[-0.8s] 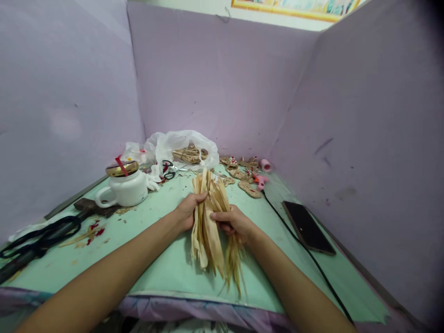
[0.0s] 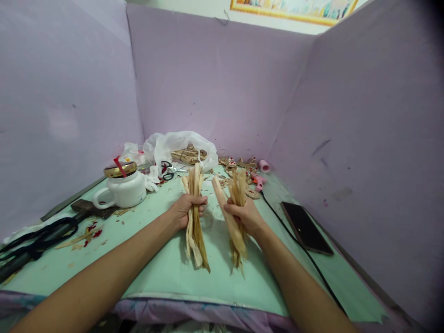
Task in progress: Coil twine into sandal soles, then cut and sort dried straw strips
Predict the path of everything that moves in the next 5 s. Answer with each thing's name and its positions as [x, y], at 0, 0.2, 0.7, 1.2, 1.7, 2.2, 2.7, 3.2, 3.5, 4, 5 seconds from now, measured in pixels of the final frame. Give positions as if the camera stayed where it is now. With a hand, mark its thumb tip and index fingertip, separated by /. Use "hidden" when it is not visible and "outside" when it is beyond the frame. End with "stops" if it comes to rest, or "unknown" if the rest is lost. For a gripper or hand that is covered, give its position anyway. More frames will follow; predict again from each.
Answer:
bundle of dried corn husks: [195, 216] [202, 222] [199, 220] [202, 222] [198, 220] [194, 217] [193, 215] [192, 217] [192, 221] [194, 215] [196, 223]
bundle of thin torn husk strips: [237, 218] [230, 222] [237, 220] [232, 222] [231, 222] [234, 219] [236, 216] [236, 217] [236, 216] [245, 211] [232, 222]
right hand: [225, 208]/[232, 208] [212, 214]/[217, 214] [224, 197]/[230, 202] [218, 202]/[226, 204] [218, 204]/[227, 208] [222, 201]/[228, 206] [224, 201]/[231, 206] [223, 202]/[230, 206] [222, 202]/[230, 206] [234, 193]/[239, 199] [217, 210]/[221, 209]

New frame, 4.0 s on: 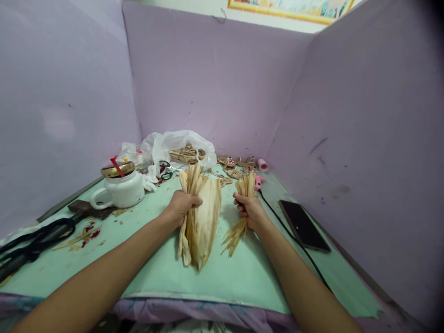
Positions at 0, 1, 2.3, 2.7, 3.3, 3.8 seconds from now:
bundle of thin torn husk strips: [243, 210] [231, 221] [229, 217] [241, 215] [242, 217] [229, 223]
left hand: [202, 203]/[199, 198] [211, 209]/[213, 203] [212, 210]/[211, 203] [205, 205]/[203, 204] [206, 202]/[201, 202] [216, 208]/[210, 207]
right hand: [232, 192]/[237, 198] [215, 209]/[220, 208] [221, 207]/[223, 209] [234, 198]/[234, 196] [232, 193]/[236, 197] [215, 209]/[224, 210]

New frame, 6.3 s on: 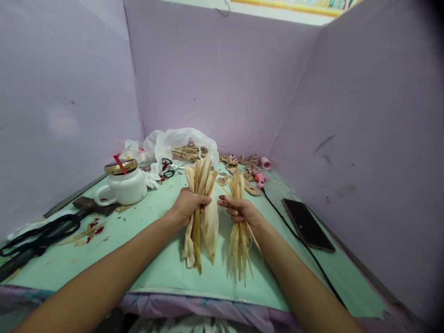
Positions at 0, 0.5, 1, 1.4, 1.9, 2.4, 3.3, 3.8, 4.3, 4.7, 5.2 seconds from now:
bundle of dried corn husks: [197, 213] [195, 217] [198, 220] [197, 219] [193, 217] [194, 216] [198, 220] [199, 222] [193, 216] [193, 215] [198, 221]
bundle of thin torn husk strips: [239, 218] [234, 220] [229, 221] [232, 218] [259, 204] [250, 210] [232, 222] [230, 220] [245, 210] [272, 203] [234, 222]
left hand: [212, 200]/[206, 199] [215, 205]/[213, 202] [212, 210]/[215, 205] [215, 208]/[214, 205] [210, 203]/[206, 202] [211, 203]/[206, 202] [214, 209]/[211, 209] [215, 210]/[214, 209] [208, 203]/[206, 202] [206, 201]/[203, 201] [213, 208]/[213, 205]
right hand: [222, 198]/[223, 199] [218, 205]/[227, 207] [218, 209]/[218, 211] [221, 206]/[219, 205] [253, 187]/[255, 188] unknown

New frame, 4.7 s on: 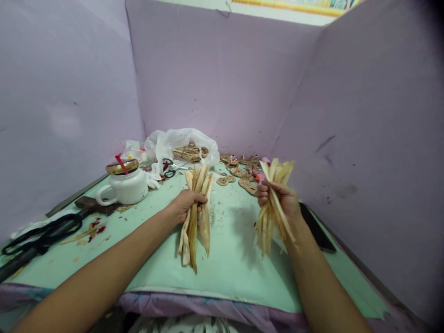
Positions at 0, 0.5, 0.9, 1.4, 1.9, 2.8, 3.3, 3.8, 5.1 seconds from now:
bundle of thin torn husk strips: [273, 203] [234, 221] [234, 220] [232, 222] [232, 222] [234, 220] [272, 204] [242, 217] [232, 223]
left hand: [206, 201]/[204, 200] [214, 207]/[214, 205] [217, 200]/[212, 200] [213, 206]/[210, 204] [212, 210]/[213, 207] [215, 206]/[214, 204] [210, 202]/[207, 200] [212, 206]/[211, 204] [216, 209]/[217, 208]
right hand: [265, 186]/[266, 184] [218, 205]/[222, 205] [218, 204]/[224, 207] [216, 207]/[222, 209] [215, 209]/[219, 212] [219, 205]/[220, 204] [267, 187]/[269, 183] [233, 204]/[233, 200] [214, 207]/[217, 208]

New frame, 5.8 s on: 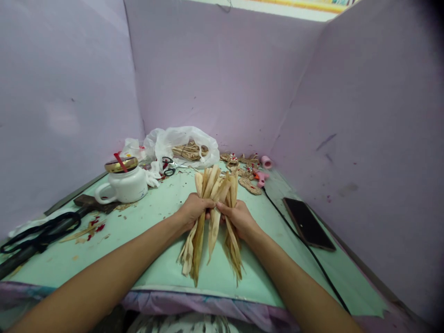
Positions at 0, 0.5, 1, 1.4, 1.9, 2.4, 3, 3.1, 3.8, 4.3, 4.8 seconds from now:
bundle of dried corn husks: [199, 221] [195, 213] [194, 215] [199, 221] [198, 220] [202, 222] [201, 222] [202, 225] [202, 222] [198, 218] [192, 207]
bundle of thin torn husk strips: [231, 222] [252, 209] [252, 215] [236, 220] [266, 200] [236, 212] [237, 213] [230, 216] [234, 215] [240, 214] hidden
left hand: [215, 207]/[215, 208] [210, 197]/[209, 196] [212, 201]/[209, 202] [220, 213]/[219, 210] [217, 211]/[216, 209] [219, 208]/[222, 209] [222, 212]/[218, 209] [224, 219]/[223, 212] [216, 207]/[224, 200] [211, 199]/[222, 197] [204, 191]/[199, 190]
right hand: [215, 204]/[219, 209] [243, 192]/[245, 192] [235, 198]/[235, 197] [220, 199]/[226, 204] [258, 181]/[264, 185] [219, 200]/[227, 203] [220, 198]/[231, 203] [215, 199]/[224, 204] [222, 201]/[227, 200] [232, 201]/[232, 199] unknown

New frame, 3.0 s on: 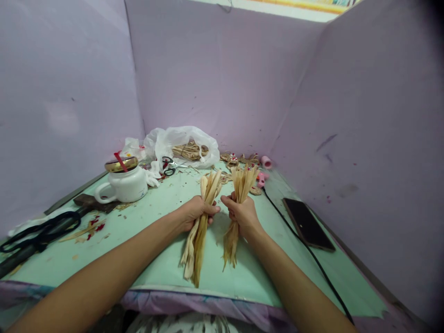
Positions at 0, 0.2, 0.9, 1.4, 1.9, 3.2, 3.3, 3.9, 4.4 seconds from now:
bundle of dried corn husks: [201, 222] [202, 225] [202, 221] [198, 218] [192, 207] [199, 221] [198, 219] [198, 219] hidden
left hand: [222, 212]/[218, 209] [224, 219]/[223, 212] [216, 206]/[224, 200] [211, 199]/[222, 196] [204, 190]/[199, 189] [223, 208]/[221, 205] [218, 202]/[215, 202] [218, 201]/[213, 201] unknown
right hand: [220, 198]/[231, 203] [215, 199]/[224, 204] [222, 201]/[227, 200] [232, 201]/[232, 199] unknown

